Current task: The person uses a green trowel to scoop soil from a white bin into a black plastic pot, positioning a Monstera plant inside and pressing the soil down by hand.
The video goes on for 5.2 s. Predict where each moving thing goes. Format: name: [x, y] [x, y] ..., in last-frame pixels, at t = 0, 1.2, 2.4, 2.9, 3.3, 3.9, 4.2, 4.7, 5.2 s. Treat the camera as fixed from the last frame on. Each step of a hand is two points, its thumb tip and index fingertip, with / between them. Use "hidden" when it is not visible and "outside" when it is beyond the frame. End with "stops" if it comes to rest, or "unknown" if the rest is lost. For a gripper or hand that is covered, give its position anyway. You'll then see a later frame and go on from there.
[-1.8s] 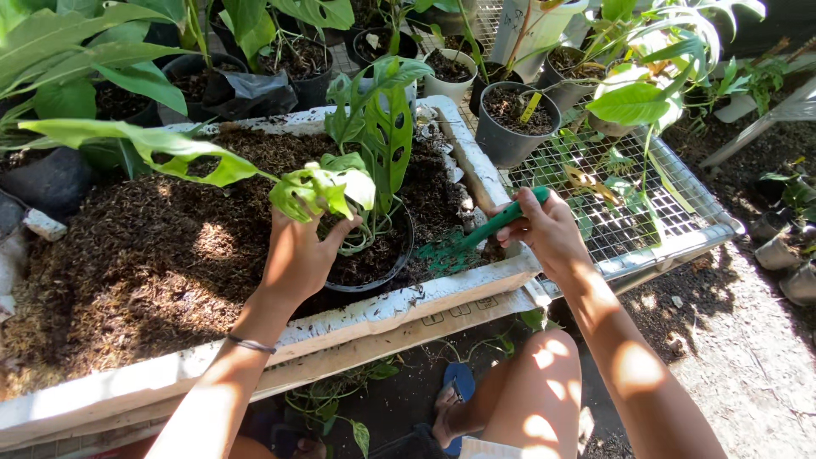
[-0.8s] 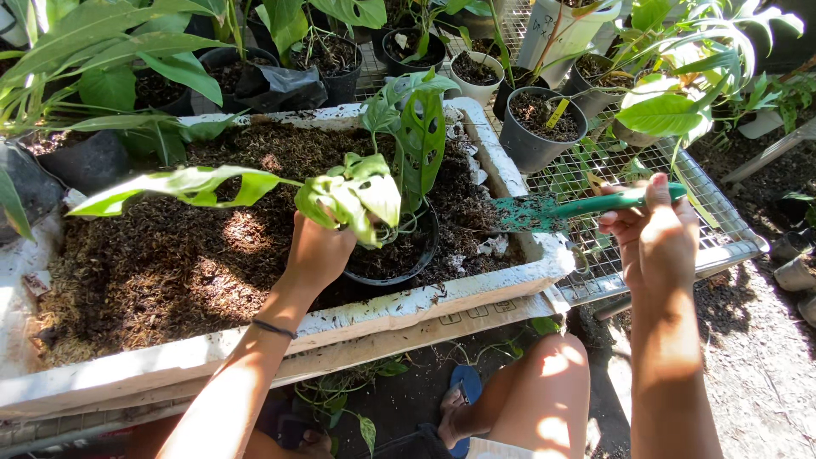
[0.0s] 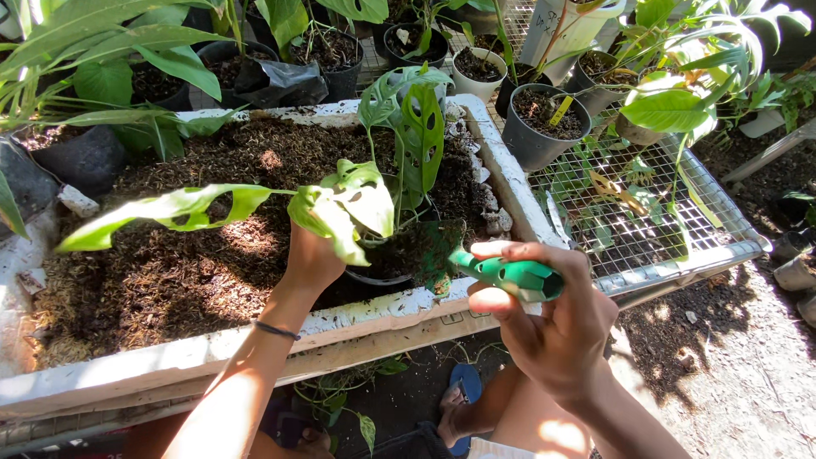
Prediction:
green trowel: [469, 263] [478, 234] [525, 261] [515, 276] [501, 270] [462, 331] [326, 334] [264, 322] [297, 316]
Monstera plant: [372, 189] [370, 167] [397, 137] stops
left hand: [382, 217]/[370, 195] [385, 217]/[373, 197] [361, 250]/[366, 232] [315, 255]/[327, 228] [323, 262]/[351, 229] [155, 279]/[159, 244] [136, 305]/[149, 278] [146, 297]/[161, 273] [179, 293]/[193, 270]
right hand: [490, 297]/[525, 255] [504, 205]/[524, 207] [605, 244]/[618, 236] [583, 274]/[597, 266] [568, 273]/[578, 271] [568, 370]/[569, 340] [367, 363]/[393, 336] [285, 352]/[306, 346] [357, 365]/[375, 348]

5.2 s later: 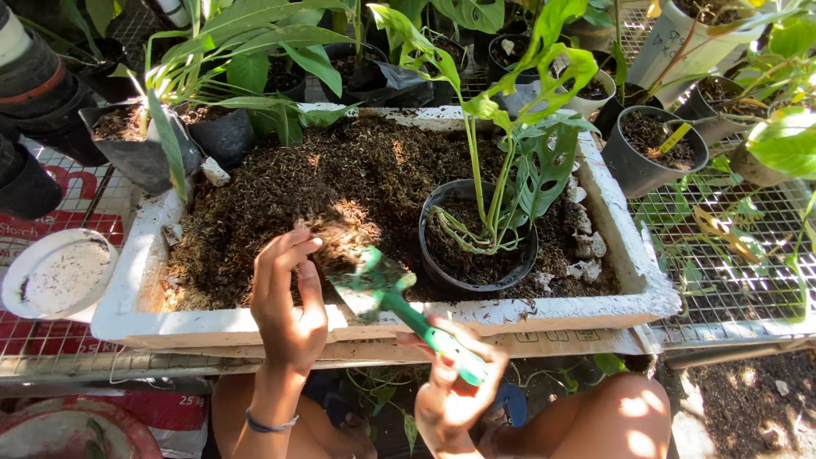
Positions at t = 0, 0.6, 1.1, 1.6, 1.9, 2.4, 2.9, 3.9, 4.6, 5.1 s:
green trowel: [395, 303] [506, 327] [535, 312] [582, 325] [526, 304] [538, 315] [379, 291] [359, 256] [491, 283] [542, 299]
left hand: [300, 264]/[314, 246] [434, 289]/[436, 242] [416, 307]/[443, 237] [403, 269]/[408, 234] [404, 263]/[414, 230] [351, 266]/[349, 241] [282, 306]/[279, 274] [296, 248]/[318, 200] [361, 235]/[373, 208] [408, 259]/[427, 227]
right hand: [450, 360]/[462, 348] [581, 383]/[566, 356] [647, 351]/[605, 348] [727, 367]/[683, 363] [613, 334]/[656, 339] [660, 367]/[654, 367] [390, 326]/[400, 306] [360, 294]/[384, 286] [522, 336]/[537, 323] [577, 350]/[622, 379]

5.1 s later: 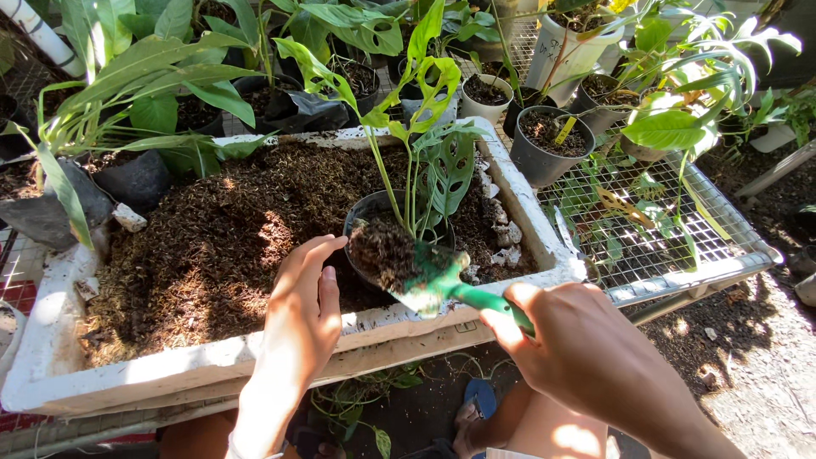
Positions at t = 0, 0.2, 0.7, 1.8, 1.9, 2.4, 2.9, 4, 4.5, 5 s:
green trowel: [453, 289] [442, 315] [436, 284] [447, 287] [443, 291] [451, 276] [447, 247] [518, 250] [533, 251] [522, 306]
left hand: [325, 274]/[340, 241] [320, 291]/[335, 249] [366, 319]/[362, 267] [352, 311]/[342, 270] [351, 310]/[341, 269] [344, 297]/[334, 252] [344, 267]/[356, 234] [371, 253]/[367, 213] [363, 278]/[354, 244] [372, 265]/[347, 223]
right hand: [487, 329]/[527, 348] [482, 342]/[519, 363] [477, 291]/[499, 325] [490, 291]/[525, 334] [481, 297]/[525, 342] [489, 296]/[514, 341] [483, 253]/[515, 308] [542, 265]/[544, 305] [550, 275]/[562, 294] [591, 335]/[583, 340]

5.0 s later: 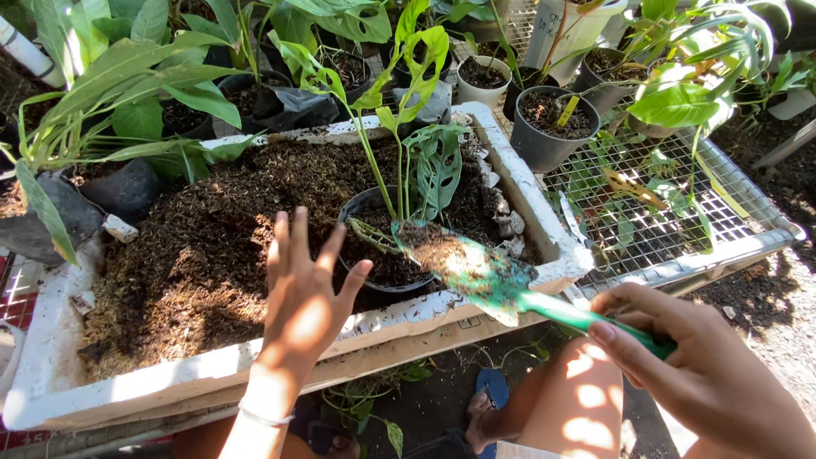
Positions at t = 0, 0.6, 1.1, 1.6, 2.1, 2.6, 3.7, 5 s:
green trowel: [523, 300] [562, 235] [567, 265] [568, 254] [528, 240] [526, 233] [490, 183] [505, 176]
Monstera plant: [400, 147] [400, 147] [400, 147] [400, 147] [400, 147] [399, 184] [393, 196] [392, 202]
left hand: [366, 263]/[338, 220] [386, 273]/[351, 236] [422, 305]/[395, 265] [425, 297]/[415, 280] [407, 200]/[368, 179] [401, 221]/[383, 214] [391, 235]/[378, 230] [390, 239]/[374, 234]
right hand: [596, 329]/[588, 334] [604, 273]/[593, 282] [630, 310]/[616, 301] [622, 297]/[610, 297] [558, 275]/[564, 271] [553, 257]/[562, 252] [499, 194]/[496, 190] [522, 181]/[510, 181]

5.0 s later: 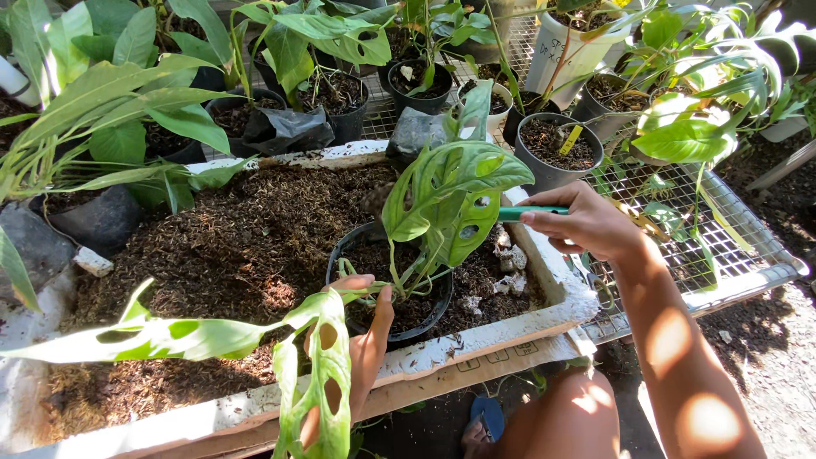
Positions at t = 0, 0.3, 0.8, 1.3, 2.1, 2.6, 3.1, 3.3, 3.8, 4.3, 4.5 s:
green trowel: [507, 214] [508, 222] [557, 202] [530, 179] [526, 175] [537, 157] [441, 185] [415, 193] [470, 175] [535, 155] [527, 167]
right hand: [526, 221]/[512, 219] [509, 240]/[492, 225] [527, 227]/[509, 204] [533, 200]/[517, 201] [517, 196]/[536, 213] [538, 184]/[567, 189] [494, 198]/[486, 188] [500, 216]/[495, 213] [493, 179]/[495, 157] [522, 154]/[523, 151] [517, 161]/[518, 172]

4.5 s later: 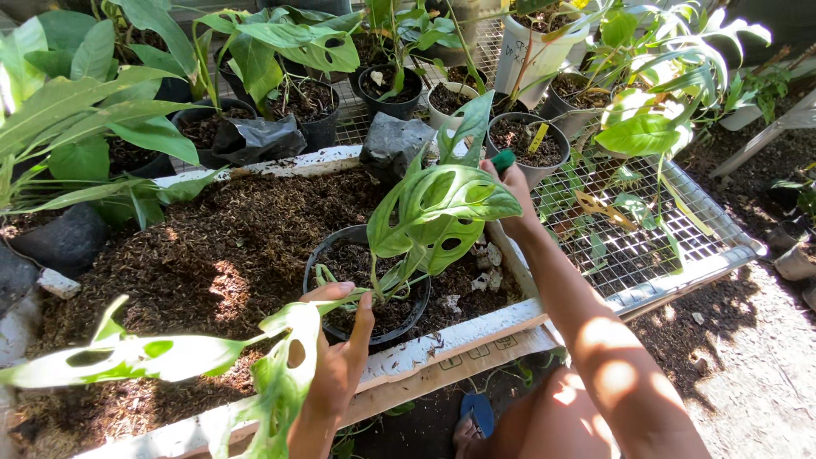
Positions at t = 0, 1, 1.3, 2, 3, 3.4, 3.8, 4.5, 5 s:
green trowel: [497, 164] [453, 176] [444, 170] [468, 180] [477, 167] [449, 184] [434, 186] [413, 190] [413, 189]
left hand: [369, 305]/[342, 285] [369, 298]/[354, 291] [367, 297]/[353, 290] [368, 300]/[340, 285] [367, 308]/[340, 292] [361, 321]/[346, 292] [368, 305]/[348, 292] [366, 302]/[347, 293] [360, 302]/[345, 297]
right hand: [486, 159]/[489, 169] [494, 162]/[493, 178] [501, 167]/[501, 148] [500, 170]/[485, 154] [469, 174]/[457, 156] [491, 171]/[479, 161] [487, 163]/[480, 161] [473, 158]/[458, 152] [466, 166]/[458, 149]

